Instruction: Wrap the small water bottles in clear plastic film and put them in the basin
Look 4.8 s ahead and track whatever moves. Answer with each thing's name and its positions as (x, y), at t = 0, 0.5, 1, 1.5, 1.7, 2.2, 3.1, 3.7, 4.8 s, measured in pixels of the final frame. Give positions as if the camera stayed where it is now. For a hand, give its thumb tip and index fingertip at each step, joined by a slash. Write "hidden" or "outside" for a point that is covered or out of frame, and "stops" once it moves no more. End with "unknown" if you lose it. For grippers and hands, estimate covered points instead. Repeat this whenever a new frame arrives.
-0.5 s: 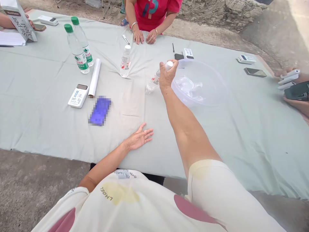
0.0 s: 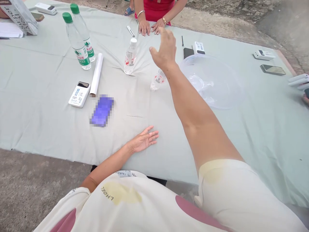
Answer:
small water bottle with red and white label: (130, 57) (135, 70) (140, 107) stops
sheet of clear plastic film: hidden hidden hidden (199, 89) (208, 74) (164, 130) (160, 137) (165, 139) (165, 142)
left hand: (153, 133)/(154, 126) (153, 133)/(152, 125) (152, 132)/(153, 126) (152, 132)/(154, 126) (152, 133)/(155, 127) (159, 133)/(157, 133) (154, 136)/(150, 134) (157, 134)/(154, 130) (142, 157)/(150, 135)
right hand: (144, 48)/(154, 31) (131, 70)/(134, 65) (135, 102)/(141, 100) (194, 81)/(197, 85) (212, 69)/(210, 70) (167, 139)/(162, 139) (181, 138)/(172, 135) (171, 142)/(172, 134) (164, 150)/(165, 140)

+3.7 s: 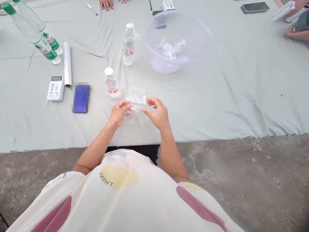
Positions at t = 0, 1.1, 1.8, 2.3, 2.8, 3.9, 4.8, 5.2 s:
small water bottle with red and white label: (111, 82) (111, 82) (110, 84) (126, 110) (124, 113) (132, 113) (151, 110) (160, 113)
sheet of clear plastic film: (137, 106) (145, 112) (142, 112) (139, 112) (139, 112) (145, 116) (158, 110) (161, 110)
left hand: (131, 106)/(130, 103) (129, 132)/(132, 111) unknown
right hand: (143, 107)/(145, 102) (148, 120)/(147, 111) (103, 92)/(110, 73) (123, 109)/(128, 103) (124, 108)/(131, 103) (136, 97)/(130, 100) (149, 105)/(151, 99) (167, 109)/(167, 104)

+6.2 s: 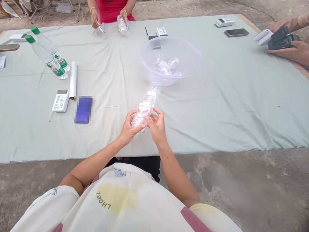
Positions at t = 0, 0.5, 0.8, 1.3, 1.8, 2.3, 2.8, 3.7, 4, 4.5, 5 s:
small water bottle with red and white label: (145, 110) (123, 107) (123, 104) (116, 65) stops
sheet of clear plastic film: (147, 106) (123, 107) (123, 104) (117, 65) (118, 62) stops
sheet of clear plastic film: hidden hidden hidden hidden hidden (155, 65) (166, 59) (131, 112) (121, 115) (132, 112) (136, 120)
left hand: (146, 125)/(138, 112) (100, 109)/(109, 108) (114, 111)/(121, 107) (124, 110)/(125, 106) (125, 110)/(124, 106) (130, 121)/(132, 116) (127, 124)/(133, 122) (123, 111)/(128, 109) (108, 108)/(113, 110) (100, 109)/(96, 103) (130, 129)/(130, 118)
right hand: (147, 115)/(151, 109) (136, 89)/(130, 88) (115, 89)/(123, 91) (109, 53)/(118, 53) (122, 84)/(127, 79) (155, 62)/(154, 69) (175, 50)/(172, 61) (129, 116)/(128, 117) (136, 113)/(139, 113) (159, 111)/(163, 107) (144, 121)/(140, 116)

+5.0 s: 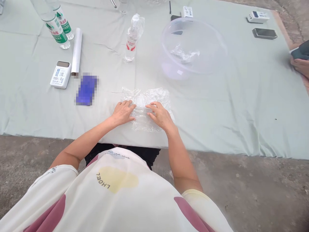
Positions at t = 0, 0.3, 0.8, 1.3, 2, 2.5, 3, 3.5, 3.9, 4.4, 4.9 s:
small water bottle with red and white label: outside outside outside outside outside outside outside outside outside outside (112, 31)
small water bottle with red and white label: (132, 40) (132, 40) (132, 40) (132, 40) (132, 40) (132, 40) (132, 40) (135, 32) (139, 30) (138, 36) (138, 36)
sheet of clear plastic film: (133, 37) (133, 37) (133, 37) (133, 37) (133, 37) (133, 37) (133, 37) (137, 30) (141, 28) (140, 33) (140, 33)
sheet of clear plastic film: (145, 110) (146, 109) (145, 107) (144, 107) (144, 105) (154, 103) (151, 107) stops
left hand: (133, 118)/(135, 107) (128, 122)/(130, 103) (124, 118)/(128, 95) (123, 119)/(127, 96) (123, 119)/(127, 93) (124, 95)/(121, 74) (129, 67)/(122, 55) (136, 52)/(129, 47) (139, 50)/(131, 45) (124, 55)/(117, 47) (119, 39)/(109, 33)
right hand: (150, 112)/(147, 106) (161, 100)/(160, 96) (157, 114)/(153, 111) (132, 110)/(126, 108) (129, 109)/(127, 94) (137, 107)/(138, 93) (132, 106)/(135, 94) (133, 106)/(136, 95) (133, 106)/(136, 95) (132, 107)/(134, 95) (128, 111)/(129, 95)

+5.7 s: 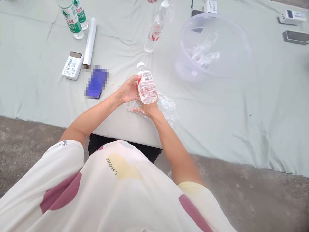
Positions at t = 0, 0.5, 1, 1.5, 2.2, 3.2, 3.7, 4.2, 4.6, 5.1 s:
small water bottle with red and white label: (146, 84) (135, 95) (138, 98) (139, 97) (152, 94) (149, 94) (148, 95) (141, 100) (142, 98) (141, 97)
sheet of clear plastic film: (157, 108) (157, 108) (156, 110) (154, 109) (149, 109) (146, 109) (151, 107) (153, 103) (155, 104) (154, 108)
left hand: (139, 76)/(142, 85) (139, 89)/(139, 94) (142, 95)/(139, 98) (142, 99)/(139, 98) (130, 114)/(135, 113) (121, 120)/(121, 120) (148, 85)/(140, 88) (134, 72)/(130, 75) (133, 74)/(129, 77) (139, 112)/(136, 114)
right hand: (130, 107)/(139, 88) (133, 108)/(138, 91) (140, 121)/(143, 107) (152, 99)/(154, 93) (153, 97)/(150, 97) (150, 95)/(148, 97) (149, 95)/(147, 95) (142, 106)/(143, 97) (143, 99)/(141, 98) (140, 99)/(142, 97)

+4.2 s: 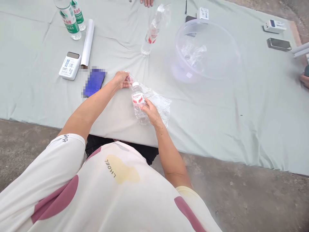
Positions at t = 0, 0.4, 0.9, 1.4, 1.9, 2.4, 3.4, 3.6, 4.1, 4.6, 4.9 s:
small water bottle with red and white label: (139, 101) (140, 99) (139, 98) (136, 97) (135, 100) (134, 99) (129, 97) (128, 96) (129, 98) (135, 103) (140, 106)
sheet of clear plastic film: (151, 103) (153, 104) (152, 108) (152, 108) (150, 107) (152, 105) (146, 105) (149, 104) (152, 107) (153, 115) (153, 115)
left hand: (132, 73)/(129, 76) (131, 75)/(127, 78) (137, 112)/(134, 115) (132, 118)/(130, 121) (128, 112)/(124, 108) (137, 113)/(131, 99) (123, 108)/(121, 102) (122, 107)/(120, 101) (123, 110)/(123, 103) (130, 115)/(134, 114) (134, 119)/(138, 121)
right hand: (140, 106)/(141, 97) (141, 99)/(139, 99) (138, 99)/(140, 97) (135, 97)/(141, 95) (146, 98)/(144, 95) (164, 84)/(167, 76) (146, 70)/(142, 69) (137, 118)/(133, 114) (151, 135)/(147, 133) (142, 97)/(134, 95) (150, 109)/(145, 102)

